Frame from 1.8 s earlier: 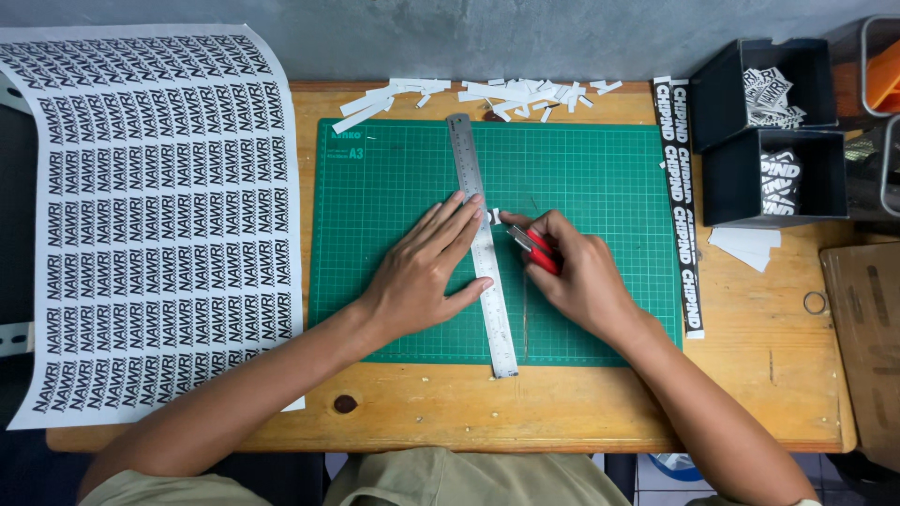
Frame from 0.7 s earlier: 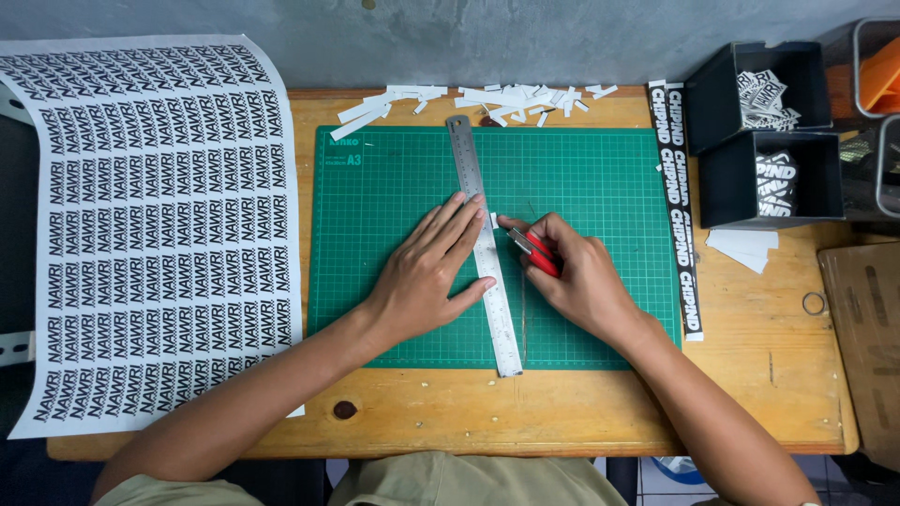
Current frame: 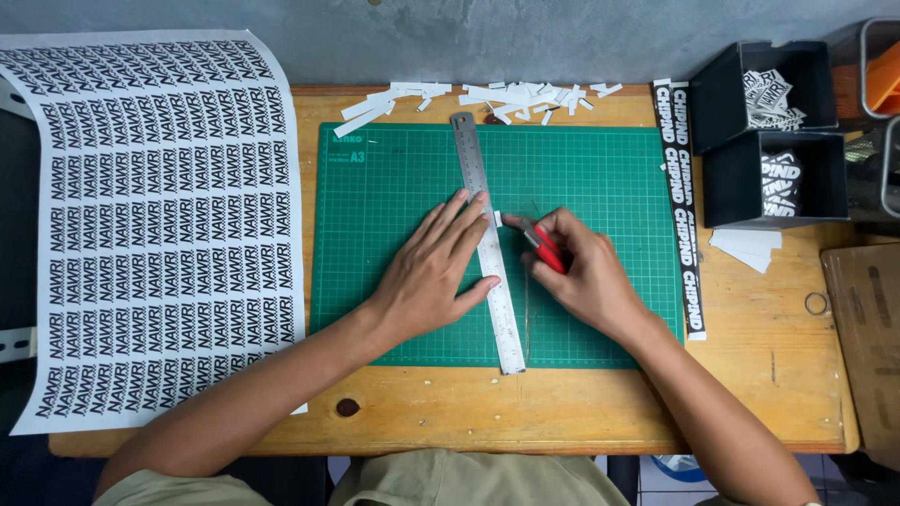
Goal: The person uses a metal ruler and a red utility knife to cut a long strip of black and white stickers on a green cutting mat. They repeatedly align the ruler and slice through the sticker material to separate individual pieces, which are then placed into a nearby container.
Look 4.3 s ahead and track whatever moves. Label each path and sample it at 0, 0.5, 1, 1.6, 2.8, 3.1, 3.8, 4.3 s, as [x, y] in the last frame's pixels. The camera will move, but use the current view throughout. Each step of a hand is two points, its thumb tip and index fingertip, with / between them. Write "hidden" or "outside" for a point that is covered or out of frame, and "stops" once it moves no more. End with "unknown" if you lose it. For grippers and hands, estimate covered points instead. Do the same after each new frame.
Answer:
red utility knife: [548, 249] [530, 241] [518, 241] [511, 257] [545, 210] [606, 182] [532, 210] [516, 251]
small white paper offcut: [498, 218] [498, 218] [498, 218] [498, 218] [510, 178] [505, 117] hidden hidden
left hand: [499, 278]/[489, 219] [497, 279]/[489, 228] [495, 281]/[490, 228] [493, 283]/[487, 232] [510, 268]/[515, 197] [508, 213]/[515, 150] [437, 238]/[441, 206] [440, 241]/[445, 224]
right hand: [524, 261]/[529, 236] [532, 263]/[531, 212] [520, 261]/[517, 218] [522, 289]/[512, 239] [543, 232]/[539, 188] [597, 200]/[609, 157] [507, 245]/[535, 189] [523, 263]/[513, 234]

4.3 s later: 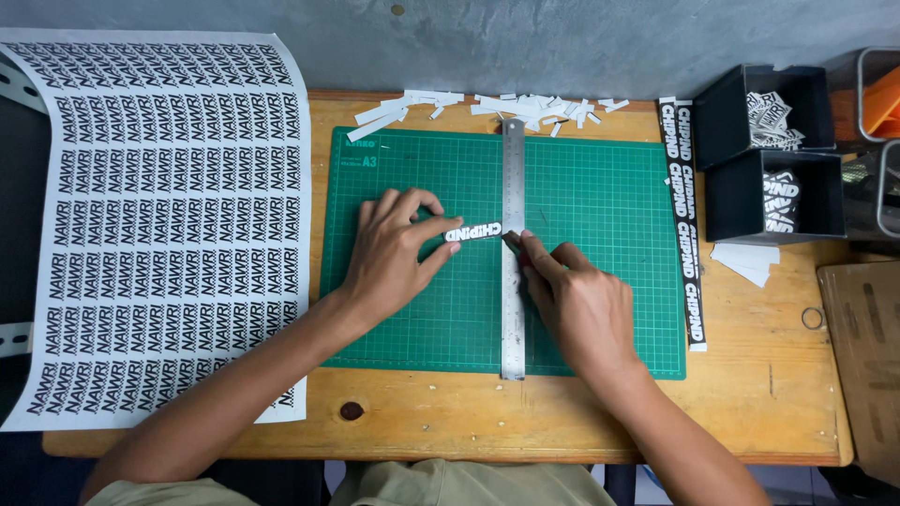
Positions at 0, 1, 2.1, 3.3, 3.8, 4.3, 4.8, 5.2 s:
red utility knife: [526, 257] [607, 234] [819, 289] [732, 315] [727, 309] [719, 292] [675, 268] [668, 231]
single CHIPIND sticker: [474, 232] [556, 194] [824, 213] hidden hidden hidden hidden hidden
long CHIPIND sticker strip: [683, 224] [683, 224] [683, 224] [682, 222] [680, 220] [656, 234] [611, 252] [538, 262]
left hand: [450, 245]/[456, 228] [531, 248]/[582, 195] [697, 268]/[796, 221] [658, 303]/[695, 281] [657, 304]/[698, 280] [645, 313]/[668, 296] [626, 327]/[646, 307] [604, 333]/[613, 285]
right hand: [532, 269]/[523, 240] [599, 248]/[604, 200] [816, 299]/[833, 260] [725, 330]/[730, 298] [724, 322]/[723, 292] [717, 307]/[718, 274] [663, 278]/[671, 247] [667, 252]/[676, 222]

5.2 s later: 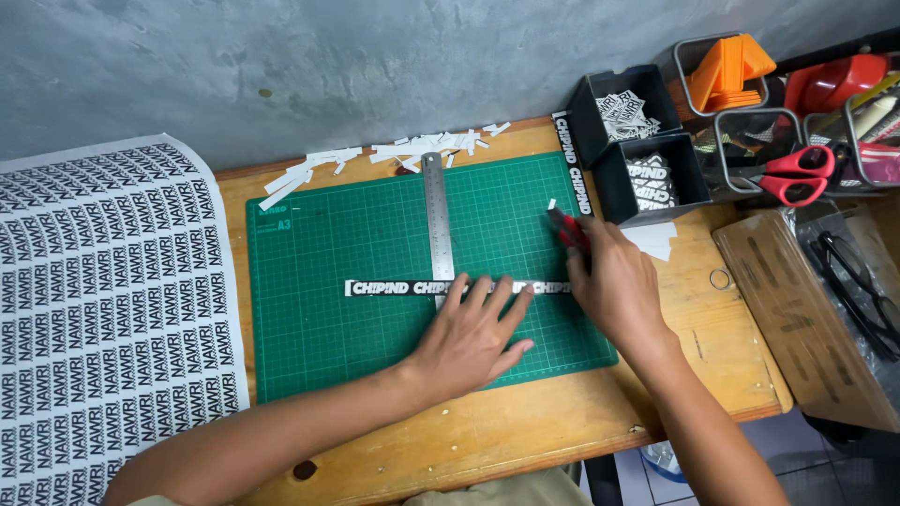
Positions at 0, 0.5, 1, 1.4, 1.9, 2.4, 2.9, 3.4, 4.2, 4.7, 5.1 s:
metal ruler: [443, 267] [443, 267] [443, 267] [443, 267] [443, 267] [443, 267] [443, 274] [457, 262] [476, 268] [498, 261] [495, 263]
red utility knife: [572, 235] [557, 228] [527, 209] [481, 200] [498, 234] [489, 253] [528, 247] [532, 234] [579, 249] [554, 246] [544, 249]
long CHIPIND sticker strip: [464, 288] [427, 276] [418, 282] [415, 274] [398, 259] [386, 273] [384, 290] [381, 288] [390, 266] [399, 264] [400, 266]
small white paper scrap: [551, 204] [553, 205] [449, 223] hidden hidden hidden hidden hidden hidden hidden hidden
left hand: [531, 342]/[529, 295] [476, 314]/[466, 267] [461, 323]/[453, 274] [459, 321]/[456, 270] [438, 303]/[426, 254] [435, 313]/[423, 276] [441, 321]/[435, 273] [432, 325]/[431, 278] [463, 310]/[458, 258] [508, 298]/[499, 244] [506, 294]/[498, 244]
right hand: [575, 253]/[577, 224] [560, 248]/[565, 220] [529, 224]/[527, 194] [483, 213]/[474, 185] [497, 240]/[495, 220] [493, 256]/[491, 243] [451, 242]/[486, 242] [461, 233]/[502, 230] [515, 238]/[536, 232] [541, 241]/[547, 230] [537, 253]/[537, 226]

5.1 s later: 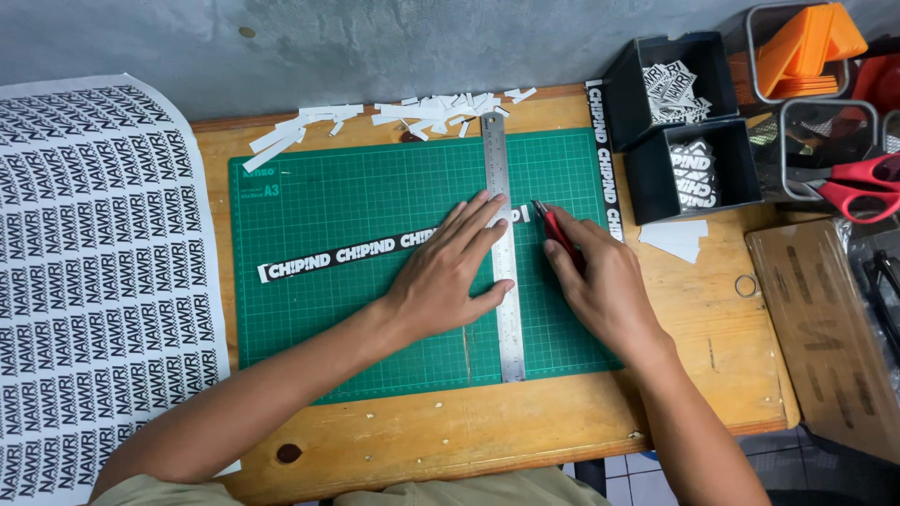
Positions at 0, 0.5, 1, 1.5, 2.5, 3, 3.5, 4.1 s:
red utility knife: [558, 236] [542, 255] [544, 257] [565, 246] [562, 235] [565, 226] [550, 235] [536, 238]
left hand: [512, 283]/[507, 226] [506, 284]/[506, 225] [506, 284]/[515, 214] [518, 286]/[519, 214] [534, 284]/[518, 208] [537, 285]/[519, 210] [535, 290]/[518, 225] [531, 295]/[514, 228]
right hand: [550, 240]/[552, 209] [543, 271]/[531, 238] [544, 273]/[530, 238] [566, 256]/[559, 229] [561, 244]/[563, 218] [554, 249]/[566, 207] [551, 250]/[554, 208] [544, 262]/[538, 214]

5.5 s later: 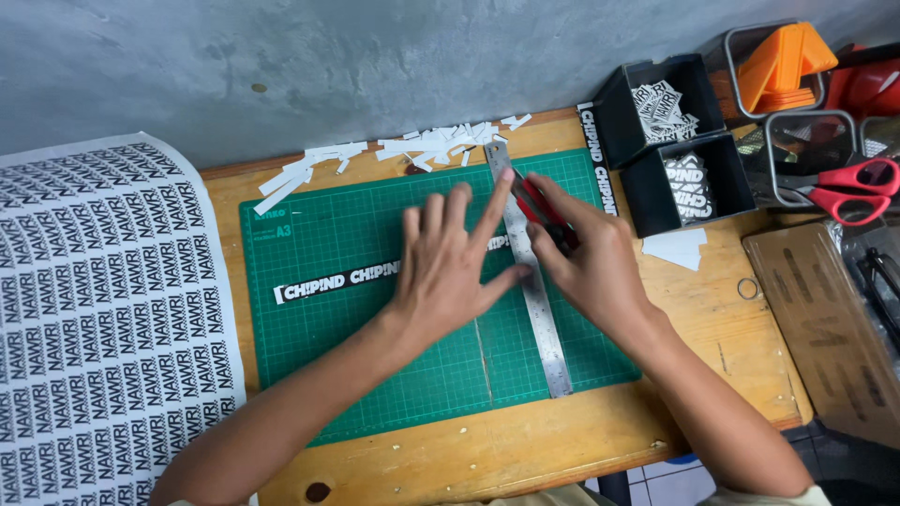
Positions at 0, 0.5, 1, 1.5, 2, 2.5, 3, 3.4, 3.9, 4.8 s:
metal ruler: [527, 268] [527, 268] [527, 268] [527, 270] [488, 279] [497, 271] stops
red utility knife: [540, 212] [535, 215] [574, 215] [576, 208] [528, 224] [540, 236] [547, 231] [571, 216] [593, 200] [586, 208]
long CHIPIND sticker strip: [408, 266] [409, 263] [431, 256] [444, 250] stops
left hand: [528, 270]/[510, 171] [432, 282]/[433, 240] [489, 318]/[484, 252] [533, 308]/[534, 247] [501, 298]/[492, 247] [513, 289]/[494, 236] [512, 290]/[494, 237] [512, 291]/[494, 236] [510, 287]/[496, 234] [512, 288]/[496, 242]
right hand: [534, 229]/[531, 176] [538, 239]/[536, 197] [563, 236]/[575, 194] [567, 227]/[580, 192] [517, 237]/[533, 210] [533, 256]/[547, 223] [536, 252]/[549, 221] [554, 232]/[574, 205] [573, 215]/[600, 192] [567, 218]/[588, 196]

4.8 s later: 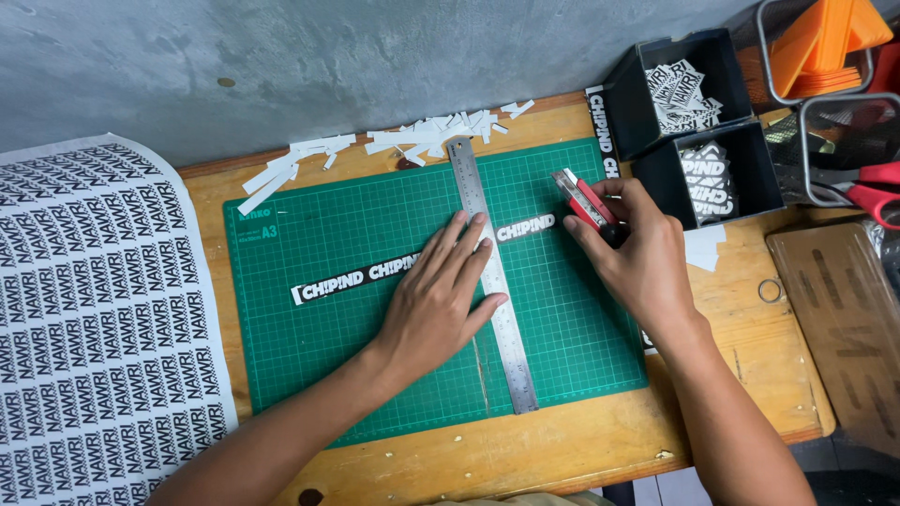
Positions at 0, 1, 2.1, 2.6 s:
right hand: [569, 217]/[592, 192] [564, 212]/[586, 192] [579, 206]/[591, 193] [581, 202]/[583, 194]

